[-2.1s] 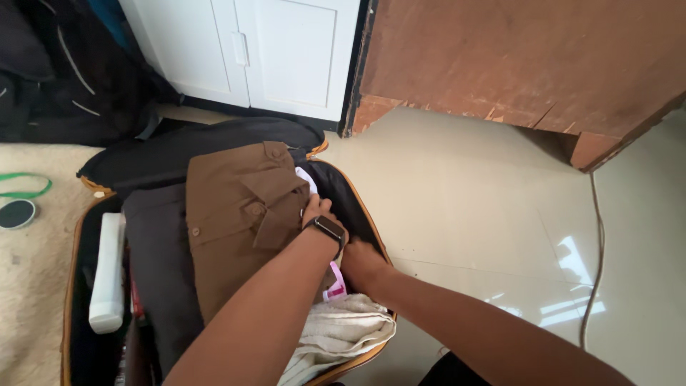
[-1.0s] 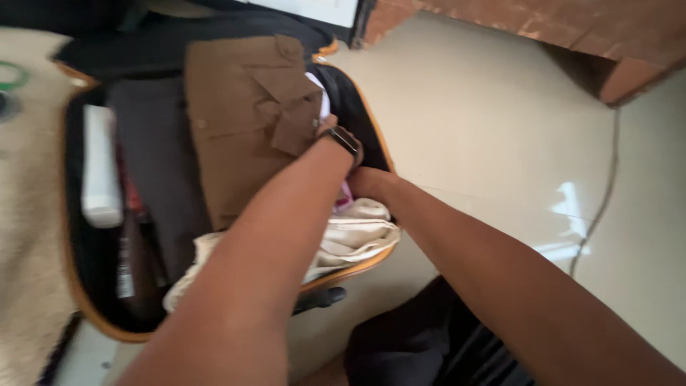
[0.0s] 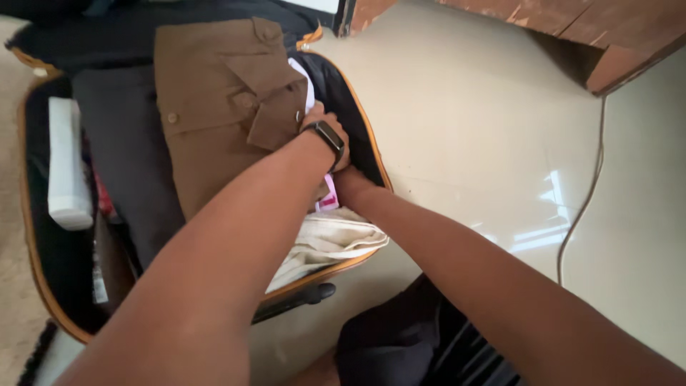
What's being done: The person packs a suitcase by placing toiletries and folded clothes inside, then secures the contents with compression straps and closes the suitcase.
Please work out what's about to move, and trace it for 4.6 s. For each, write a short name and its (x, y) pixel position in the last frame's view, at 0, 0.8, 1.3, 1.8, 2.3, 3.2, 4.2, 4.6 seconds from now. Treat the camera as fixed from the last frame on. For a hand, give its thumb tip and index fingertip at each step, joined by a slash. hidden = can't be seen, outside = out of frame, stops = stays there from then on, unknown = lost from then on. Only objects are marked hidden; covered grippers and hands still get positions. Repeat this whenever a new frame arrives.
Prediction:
black compression strap with buckle: hidden (395, 135) (376, 116) (358, 140) (358, 138) (358, 131) (336, 143) (342, 125)
left hand: (345, 158)/(344, 149) (362, 118)/(362, 116) (378, 109)/(379, 126) (354, 145)/(351, 141) (355, 156)/(349, 154) (342, 129)/(351, 129) (333, 147)/(342, 138) (343, 125)/(359, 109)
right hand: (325, 184)/(324, 184) (390, 108)/(387, 119) (382, 88)/(375, 89) (390, 119)/(376, 115) (431, 135)/(417, 136) (354, 140)/(359, 121) (353, 157)/(342, 140) (340, 131)/(334, 137)

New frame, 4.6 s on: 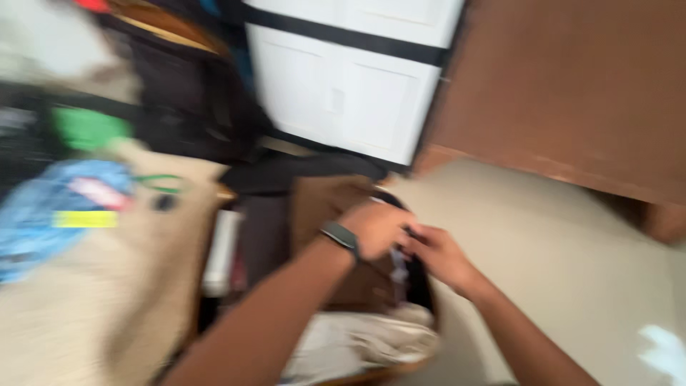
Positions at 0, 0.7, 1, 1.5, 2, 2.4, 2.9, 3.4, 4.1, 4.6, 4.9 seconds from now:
black compression strap with buckle: (408, 235) (359, 206) (352, 219) (347, 221) (343, 220) (352, 223) (343, 221) (351, 222) (350, 223) (381, 221) (424, 232)
black compression strap with buckle: hidden hidden hidden hidden (197, 252) (205, 269) (207, 256) (213, 263) (213, 270) (209, 258) (191, 251)
left hand: (410, 234)/(420, 226) (216, 259)/(212, 249) (216, 262)/(221, 233) (218, 254)/(223, 238) (194, 243)/(195, 246) (195, 271)/(204, 264) (201, 269)/(207, 244) (203, 265)/(210, 257) (212, 273)/(201, 266) (189, 253)/(186, 259) (161, 229)/(167, 220)
right hand: (406, 239)/(401, 242) (353, 209)/(356, 203) (345, 219)/(346, 213) (346, 221)/(344, 214) (343, 220)/(344, 214) (338, 221)/(336, 212) (344, 227)/(343, 216) (349, 228)/(341, 212) (348, 229)/(342, 214) (380, 233)/(372, 209) (417, 227)/(408, 223)

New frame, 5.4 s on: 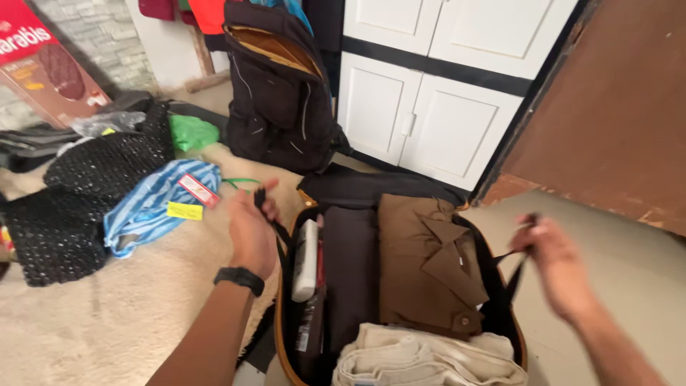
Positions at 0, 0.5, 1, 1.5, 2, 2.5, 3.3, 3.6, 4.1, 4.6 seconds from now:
black compression strap with buckle: (517, 263) (434, 235) (413, 241) (417, 244) (469, 253) (466, 258) (448, 274) (448, 271) stops
black compression strap with buckle: (278, 231) (344, 242) (388, 247) (390, 249) (336, 252) (386, 253) (339, 262) (338, 254) (337, 253) (336, 260)
left hand: (243, 190)/(270, 183) (349, 228)/(348, 221) (388, 247)/(383, 242) (390, 252)/(385, 245) (394, 219)/(393, 209) (374, 242)/(376, 233) (334, 292)/(325, 286) (338, 282)/(335, 274) (314, 266)/(312, 275) (301, 298)/(308, 283)
right hand: (530, 224)/(511, 221) (430, 243)/(429, 232) (404, 252)/(403, 241) (402, 259)/(400, 246) (397, 255)/(398, 245) (395, 264)/(390, 248) (368, 264)/(369, 262) (370, 248)/(369, 254) (366, 248)/(366, 251) (362, 263)/(362, 255)

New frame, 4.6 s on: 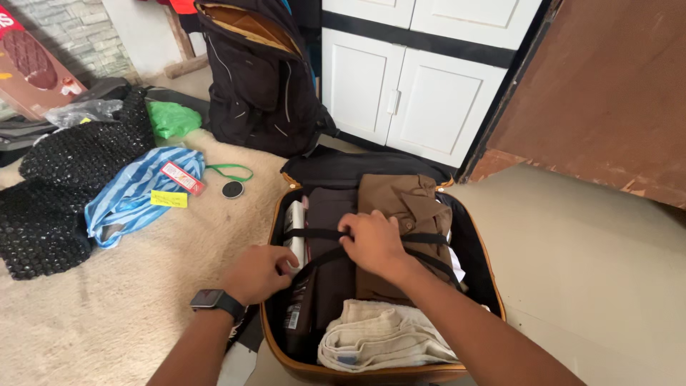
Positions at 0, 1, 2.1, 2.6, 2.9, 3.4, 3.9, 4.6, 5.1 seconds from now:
black suitcase with orange trim: (377, 273) (377, 273) (377, 273) (393, 282) (401, 292) (390, 290) (390, 290) (390, 290) (393, 257)
black compression strap with buckle: (315, 238) (292, 257) (292, 253) (320, 266) (320, 266) (306, 269) (337, 277) (326, 271) (349, 286)
brown tube with white label: (299, 307) (299, 307) (299, 307) (299, 307) (299, 307) (331, 343) (310, 300) (324, 346) (331, 310)
left hand: (284, 278)/(292, 263) (285, 259)/(287, 249) (285, 269)/(283, 245) (280, 296)/(274, 296) (343, 320)/(301, 313) (335, 319)/(310, 332) (305, 292)/(293, 300) (318, 348)/(305, 318) (332, 308)/(323, 302)
right hand: (344, 241)/(344, 233) (298, 242)/(299, 241) (308, 267)/(307, 262) (406, 343)/(414, 342) (371, 307)/(381, 309) (319, 265)/(315, 262) (337, 278)/(330, 271) (337, 257)/(338, 250) (412, 158)/(431, 156)

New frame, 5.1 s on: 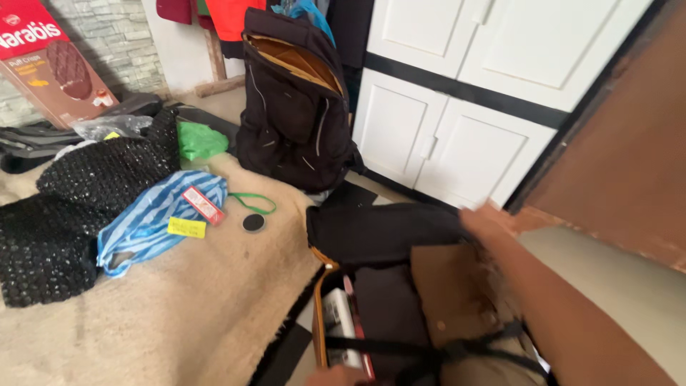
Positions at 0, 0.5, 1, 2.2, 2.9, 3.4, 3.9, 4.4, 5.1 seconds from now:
black suitcase with orange trim: (431, 322) (416, 266) (442, 268) (478, 283) (505, 295) (507, 299) (501, 294) (498, 295) (486, 293)
brown tube with white label: outside (387, 359) (361, 283) outside outside hidden hidden hidden hidden
red toothbrush with pink cap: (356, 320) (356, 320) (356, 320) (356, 320) (356, 320) (356, 320) (356, 320) (356, 320) (375, 261)
left hand: (369, 385)/(356, 372) (375, 343)/(366, 349) (334, 229)/(325, 225) outside (582, 224)/(573, 191) outside/(361, 382) (376, 314)/(354, 298) (380, 323)/(363, 308) (390, 285)/(371, 284)
right hand: (458, 212)/(478, 212) (507, 186)/(516, 207) (575, 193)/(568, 197) (592, 235)/(606, 229) (596, 237)/(593, 228) (530, 238)/(532, 213) (523, 242)/(527, 213) (524, 249)/(528, 218) (521, 248)/(527, 216)

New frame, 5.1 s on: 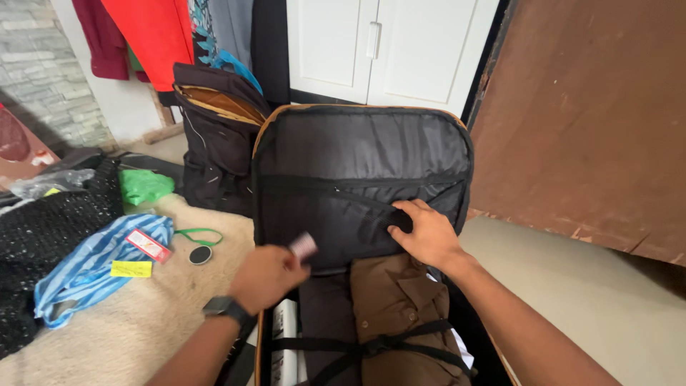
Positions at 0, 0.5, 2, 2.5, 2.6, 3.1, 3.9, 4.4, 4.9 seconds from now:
black suitcase with orange trim: (364, 266) (373, 266) (382, 267) (384, 264) (386, 265) (378, 265) (383, 265) (375, 265) (374, 262)
red toothbrush with pink cap: (287, 257) (279, 301) (361, 195) (363, 228) (366, 231) (390, 211) (360, 208) (318, 211) (387, 152)
white and green toothpaste tube: hidden hidden (419, 203) (417, 224) (421, 218) (414, 247) (391, 253) (365, 261) (365, 261)
left hand: (306, 277)/(293, 280) (293, 327)/(297, 314) (376, 188)/(375, 185) (380, 223)/(377, 218) (373, 219)/(371, 214) (404, 219)/(403, 218) (384, 207)/(380, 204) (349, 207)/(354, 200) (392, 136)/(402, 141)
right hand: (396, 231)/(400, 206) (399, 232)/(402, 205) (439, 235)/(440, 221) (442, 233)/(430, 209) (442, 230)/(429, 205) (431, 228)/(438, 235) (389, 253)/(398, 255) (362, 254)/(354, 254) (388, 254)/(398, 246)

